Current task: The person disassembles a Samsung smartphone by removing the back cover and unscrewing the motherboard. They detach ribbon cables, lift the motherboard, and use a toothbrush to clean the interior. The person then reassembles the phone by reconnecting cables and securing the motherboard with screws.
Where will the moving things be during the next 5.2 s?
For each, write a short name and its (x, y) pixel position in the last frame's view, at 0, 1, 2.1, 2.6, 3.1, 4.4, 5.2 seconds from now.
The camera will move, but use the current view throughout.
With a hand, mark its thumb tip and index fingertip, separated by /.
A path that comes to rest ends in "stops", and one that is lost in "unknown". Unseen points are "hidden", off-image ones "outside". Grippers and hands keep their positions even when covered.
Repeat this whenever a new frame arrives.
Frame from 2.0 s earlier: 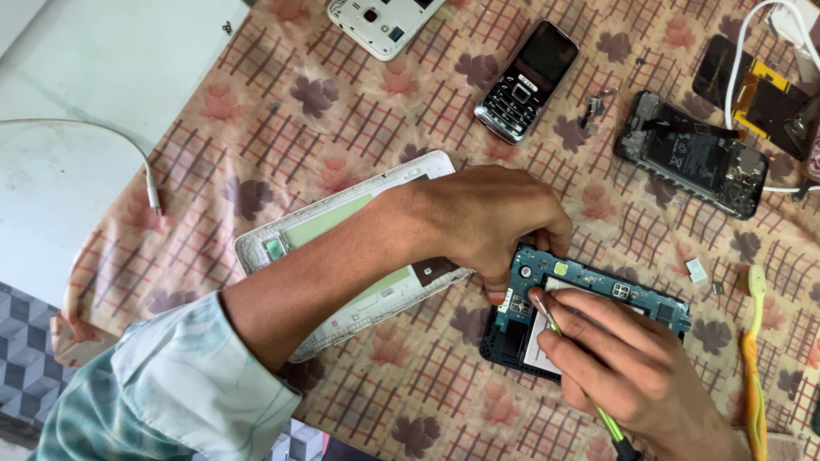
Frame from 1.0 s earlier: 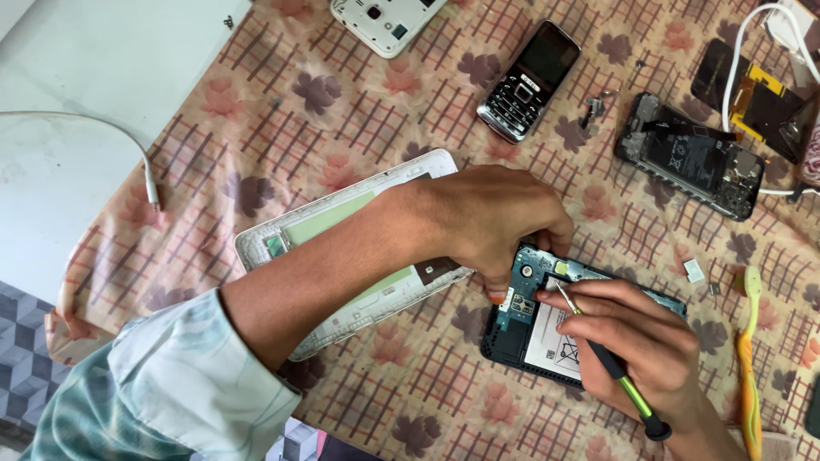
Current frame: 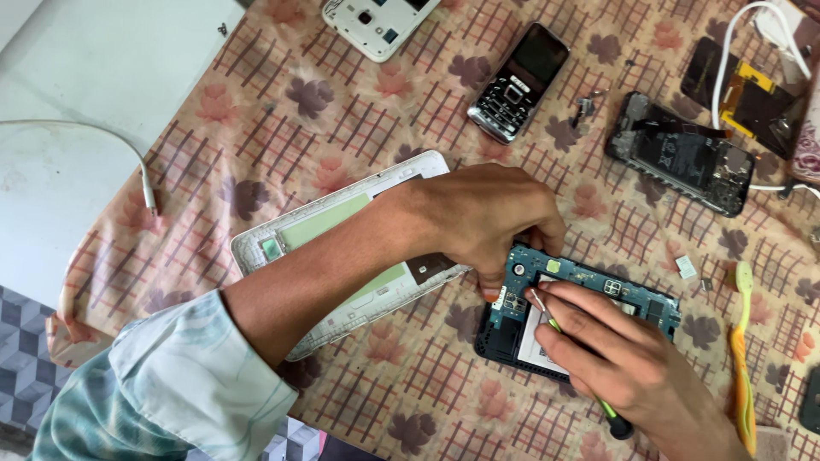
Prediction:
green and black screwdriver: (578, 362) (572, 365) (640, 327) (635, 329) (641, 334) (608, 335) (603, 301)
left hand: (487, 296)/(541, 259) (485, 300)/(538, 253) (525, 290)/(546, 248) (527, 293)/(547, 248) (528, 294)/(550, 250) (488, 304)/(531, 261) (478, 305)/(541, 248)
right hand: (572, 364)/(549, 329) (556, 340)/(546, 320) (595, 285)/(591, 283) (591, 289)/(588, 287) (591, 287)/(588, 285) (548, 315)/(559, 290) (546, 295)/(569, 283)

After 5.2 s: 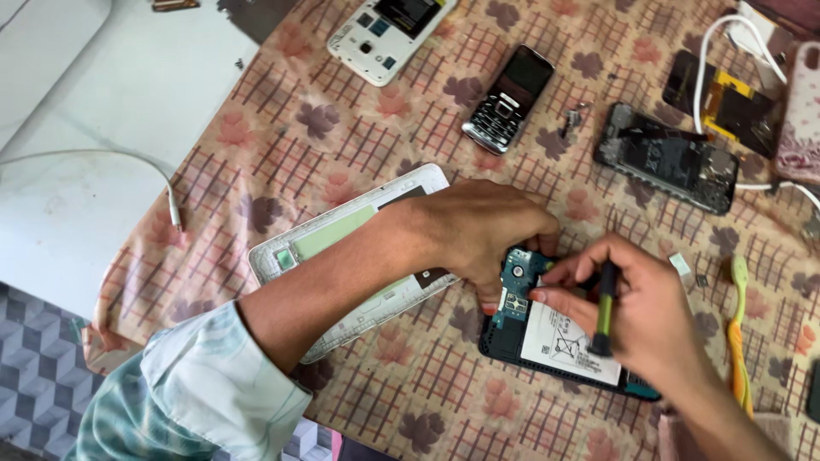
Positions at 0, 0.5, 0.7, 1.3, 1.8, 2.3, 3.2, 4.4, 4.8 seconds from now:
green and black screwdriver: (605, 300) (591, 268) (591, 267) (594, 265) (591, 266) (592, 267) (577, 274) stops
right hand: (549, 298)/(571, 284) (544, 281)/(564, 266) (541, 287)/(564, 268) (541, 279)/(562, 261) (542, 283)/(557, 259) (544, 274)/(557, 256) (520, 295)/(549, 263) stops

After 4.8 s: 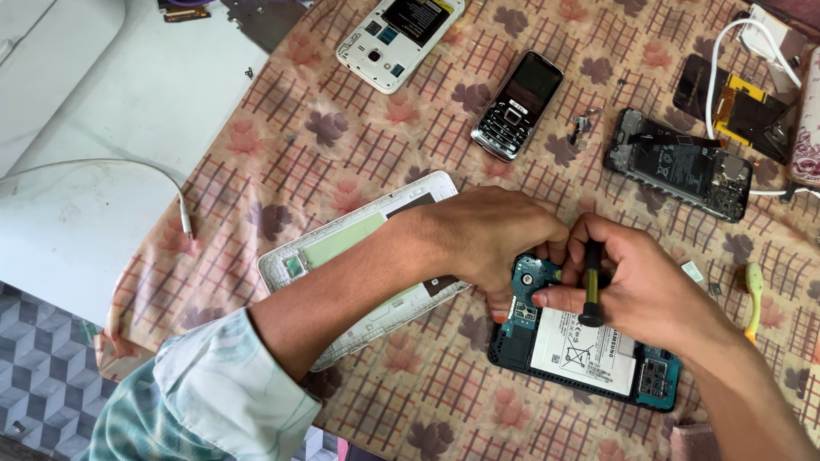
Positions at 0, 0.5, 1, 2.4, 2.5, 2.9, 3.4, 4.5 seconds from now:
green and black screwdriver: (592, 279) (593, 283) (590, 276) (596, 283) (597, 284) (596, 286) (616, 271) (602, 273)
left hand: (493, 320)/(547, 260) (493, 318)/(544, 261) (491, 320)/(546, 263) (533, 299)/(549, 264) (532, 300)/(549, 263) (527, 297)/(543, 255) (527, 296)/(544, 260) (529, 311)/(546, 261)

